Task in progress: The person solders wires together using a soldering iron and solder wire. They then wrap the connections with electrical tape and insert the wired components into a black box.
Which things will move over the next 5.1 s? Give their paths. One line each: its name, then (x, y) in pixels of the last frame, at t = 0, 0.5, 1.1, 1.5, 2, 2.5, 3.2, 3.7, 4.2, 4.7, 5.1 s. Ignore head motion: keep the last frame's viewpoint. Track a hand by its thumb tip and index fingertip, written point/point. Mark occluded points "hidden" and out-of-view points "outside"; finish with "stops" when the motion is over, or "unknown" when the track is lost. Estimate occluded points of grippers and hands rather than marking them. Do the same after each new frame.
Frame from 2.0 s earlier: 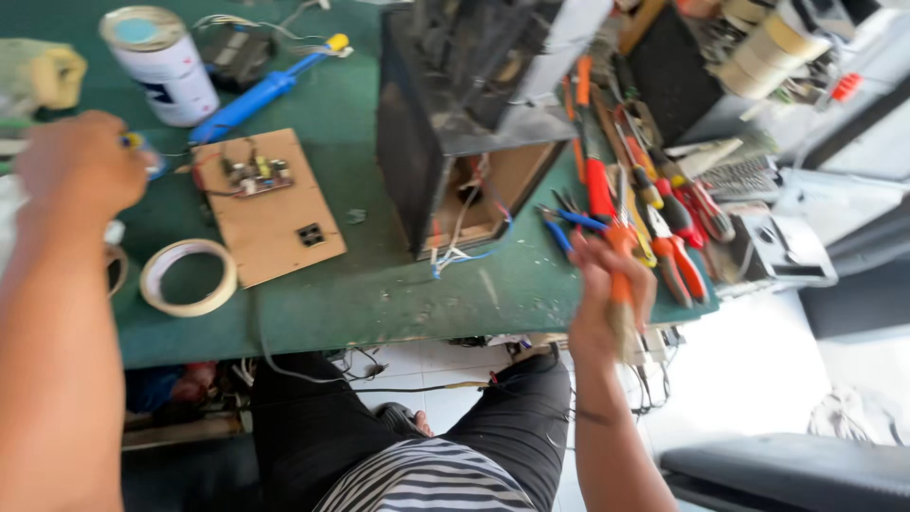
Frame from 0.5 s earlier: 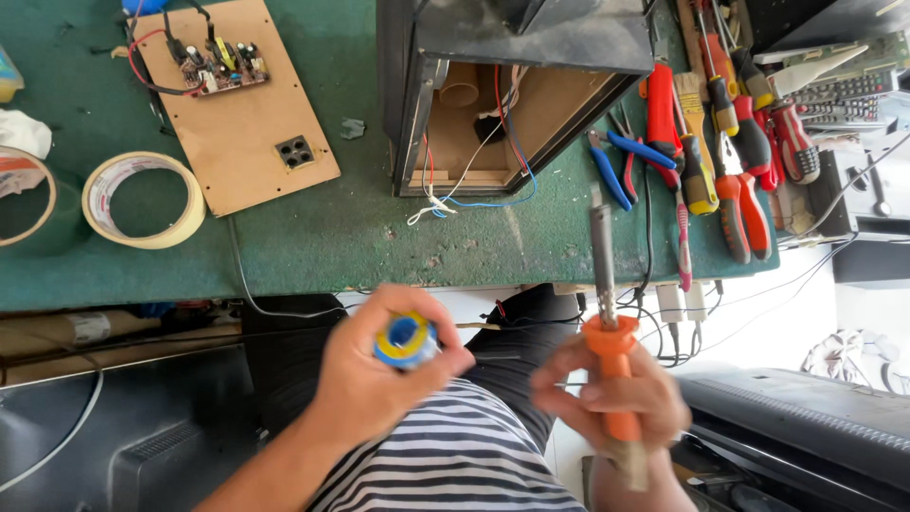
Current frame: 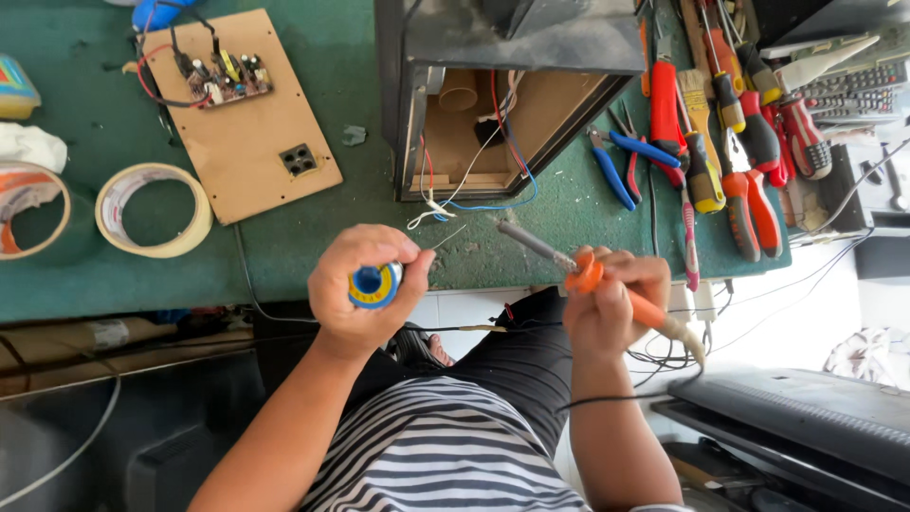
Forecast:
orange soldering iron: (587, 273) (559, 269) (552, 268) (550, 268) (550, 267) (555, 269) (550, 267) (562, 266) (579, 302) (588, 309) (586, 316)
blue spool of solder wire: (373, 283) (394, 291) (398, 289) (400, 288) (401, 288) (401, 292) (410, 287) (405, 291) (406, 294) (391, 248) (402, 230)
left hand: (433, 253)/(397, 252) (443, 254)/(417, 262) (444, 251)/(420, 261) (444, 249)/(423, 259) (443, 247)/(424, 257) (445, 253)/(424, 261) (446, 245)/(433, 254) (445, 252)/(427, 261) (435, 285)/(407, 274) (427, 267)/(373, 211) (437, 236)/(420, 220)
right hand: (609, 286)/(613, 275) (573, 274)/(576, 270) (564, 274)/(567, 268) (563, 274)/(566, 270) (562, 275)/(565, 270) (569, 274)/(571, 270) (562, 273)/(563, 269) (577, 274)/(577, 267) (606, 325)/(598, 305) (621, 333)/(612, 318) (627, 344)/(607, 317)

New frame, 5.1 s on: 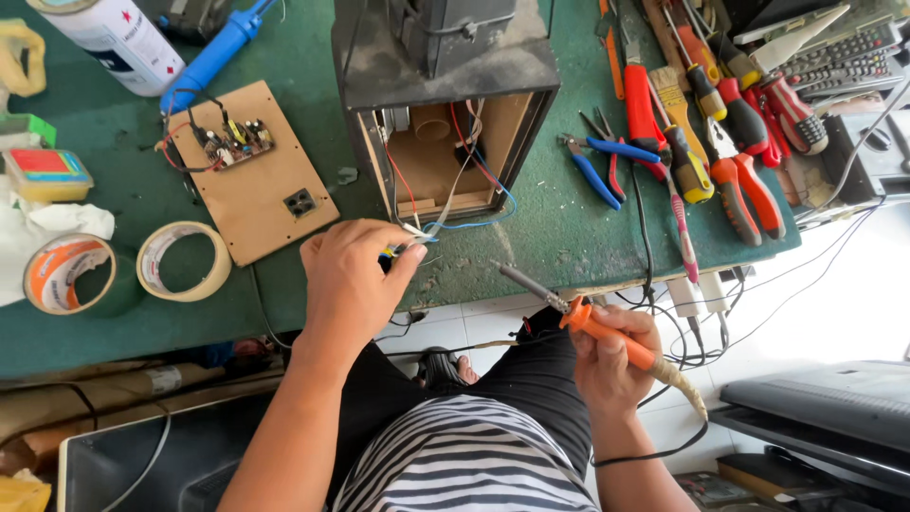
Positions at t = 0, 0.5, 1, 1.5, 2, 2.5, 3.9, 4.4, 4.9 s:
orange soldering iron: (579, 316) (579, 319) (589, 325) (587, 327) (593, 283) (604, 252) (600, 231) (586, 345) (529, 327)
blue spool of solder wire: (391, 253) (391, 261) (388, 261) (408, 280) (481, 290) (526, 285) (505, 237) stops
white and blue speaker wires: (422, 236) (425, 237) (426, 235) (432, 231) (449, 226) (431, 228) (426, 231) stops
left hand: (424, 255)/(407, 242) (437, 255)/(427, 240) (403, 271)/(425, 233) (429, 294)/(426, 222) (482, 298)/(460, 217) (444, 246)/(441, 218) (439, 236)/(439, 224) (437, 241)/(437, 231) (439, 242)/(433, 231)
right hand: (619, 339)/(601, 316) (620, 344)/(599, 323) (631, 349)/(608, 324) (628, 363)/(604, 330) (484, 330)/(552, 314) (512, 310)/(575, 284) (513, 268)/(570, 254) (663, 424)/(620, 350) (538, 347)/(544, 335)

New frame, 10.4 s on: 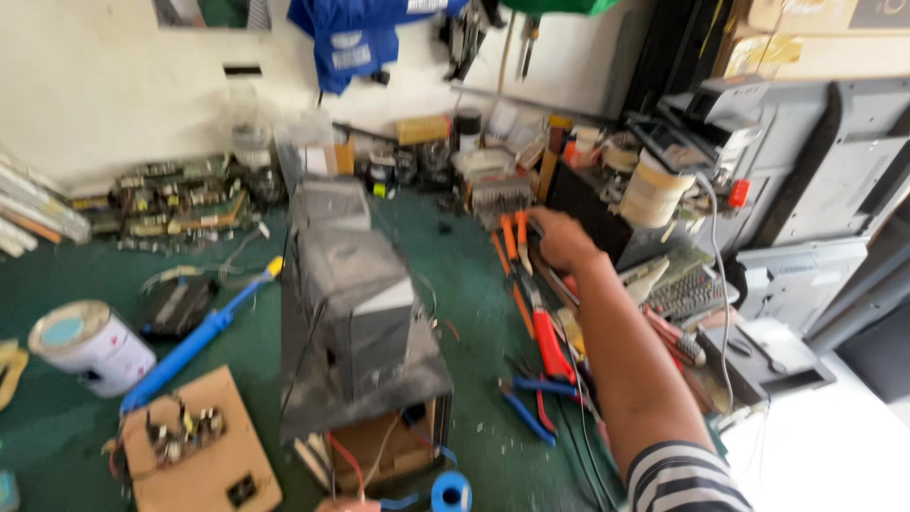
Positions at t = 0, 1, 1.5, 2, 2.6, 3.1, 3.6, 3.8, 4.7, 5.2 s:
white and blue speaker wires: (370, 499) (348, 509) (353, 509) (368, 506) (361, 508) (363, 506) (361, 504) outside (341, 506) (341, 506)
left hand: (371, 498)/(378, 495) outside outside/(369, 506) outside/(373, 498) outside/(372, 488) (372, 510)/(373, 486) (361, 508)/(366, 490) outside/(334, 507) outside outside
right hand: (551, 230)/(526, 213) (484, 495)/(511, 443) outside (398, 510)/(391, 500) outside outside outside outside outside outside

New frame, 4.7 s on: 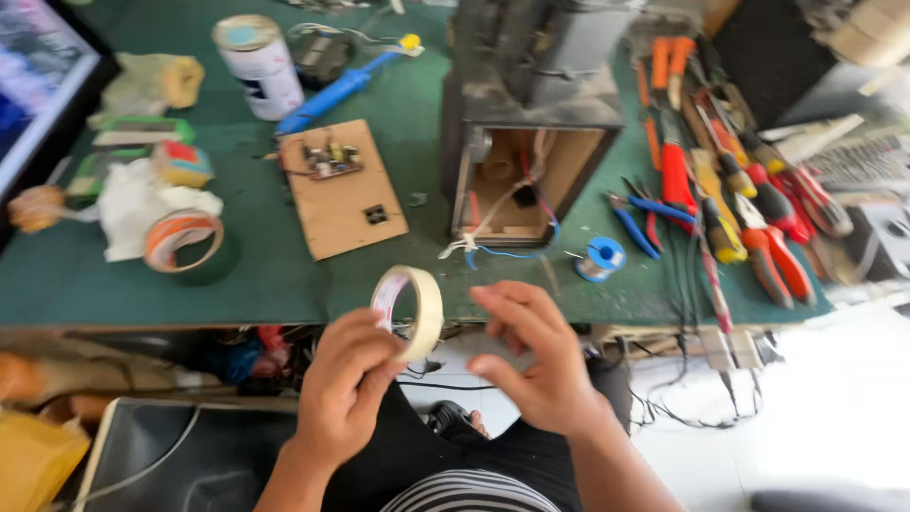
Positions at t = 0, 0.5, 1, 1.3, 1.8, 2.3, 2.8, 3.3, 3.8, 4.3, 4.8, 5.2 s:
roll of cream masking tape: (407, 313) (450, 341) (476, 356) (462, 392) (419, 382) (440, 341) (461, 353) (281, 256) (275, 267) stops
red utility knife: (674, 174) (674, 174) (674, 174) (674, 174) (683, 119) (568, 338) (515, 343) (690, 220) (689, 198) stops
small piece of masking tape: hidden hidden hidden hidden hidden hidden (488, 304) (285, 196) (485, 364) (546, 341) (554, 278) (550, 221)
white and blue speaker wires: (466, 246) (466, 246) (466, 246) (466, 246) (466, 246) (466, 246) (466, 246) (466, 246) (466, 246) (466, 246) (491, 237) (508, 219)
left hand: (393, 362)/(397, 351) (445, 385)/(436, 357) (492, 371)/(502, 360) (477, 385)/(487, 359) (428, 376)/(433, 337) (454, 348)/(465, 297) (474, 355)/(492, 305) (290, 268)/(292, 208) (487, 433)/(489, 354) (470, 301)/(494, 270) (476, 223)/(488, 214) (496, 215)/(510, 200)
right hand: (474, 362)/(478, 295) (494, 345)/(496, 338) (530, 336)/(525, 334) (661, 181)/(660, 182) (679, 122)/(685, 138) (559, 345)/(561, 302) (507, 354)/(505, 313) (676, 235)/(701, 200) (513, 375)/(512, 317) (548, 338)/(539, 318) (553, 283)/(552, 276) (544, 222)/(541, 217)

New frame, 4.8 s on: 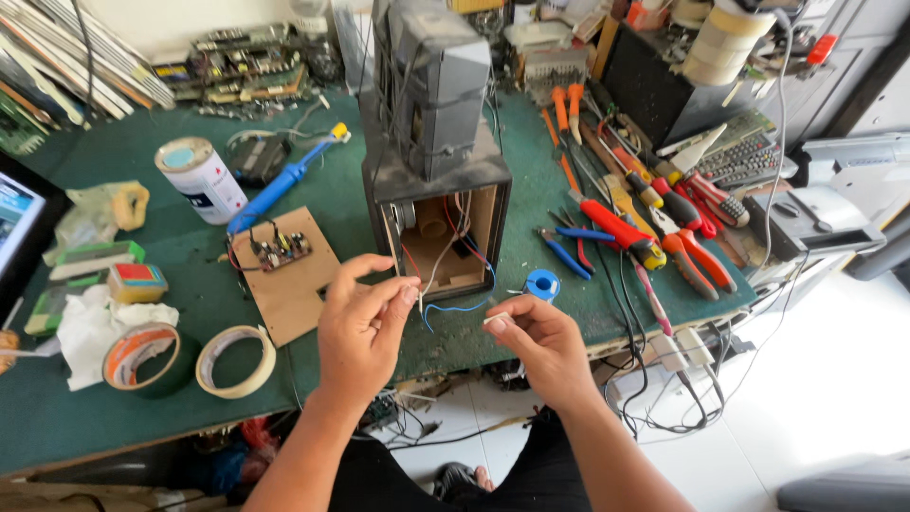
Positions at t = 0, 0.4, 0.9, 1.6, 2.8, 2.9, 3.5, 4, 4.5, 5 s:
small piece of masking tape: (495, 320) (476, 271) (457, 269) (461, 262) (497, 275) (498, 279) (500, 278) (500, 288) (476, 337) (452, 338)
white and blue speaker wires: (424, 296) (439, 276) (442, 272) (439, 267) (438, 275) (437, 276) (445, 281) (439, 285) (423, 320) (413, 321)
left hand: (407, 287)/(416, 277) (426, 276)/(436, 260) (436, 275)/(438, 264) (430, 272)/(433, 262) (425, 275)/(421, 268) (428, 273)/(421, 269) (432, 280)/(438, 278) (424, 282)/(429, 278) (405, 315)/(390, 296) (413, 326)/(413, 316)
right hand: (494, 325)/(493, 319) (470, 273)/(468, 269) (451, 271)/(449, 269) (454, 265)/(454, 262) (459, 274)/(492, 259) (458, 278)/(492, 264) (461, 276)/(492, 263) (463, 285)/(492, 272) (441, 336)/(469, 325) (427, 345)/(445, 325)

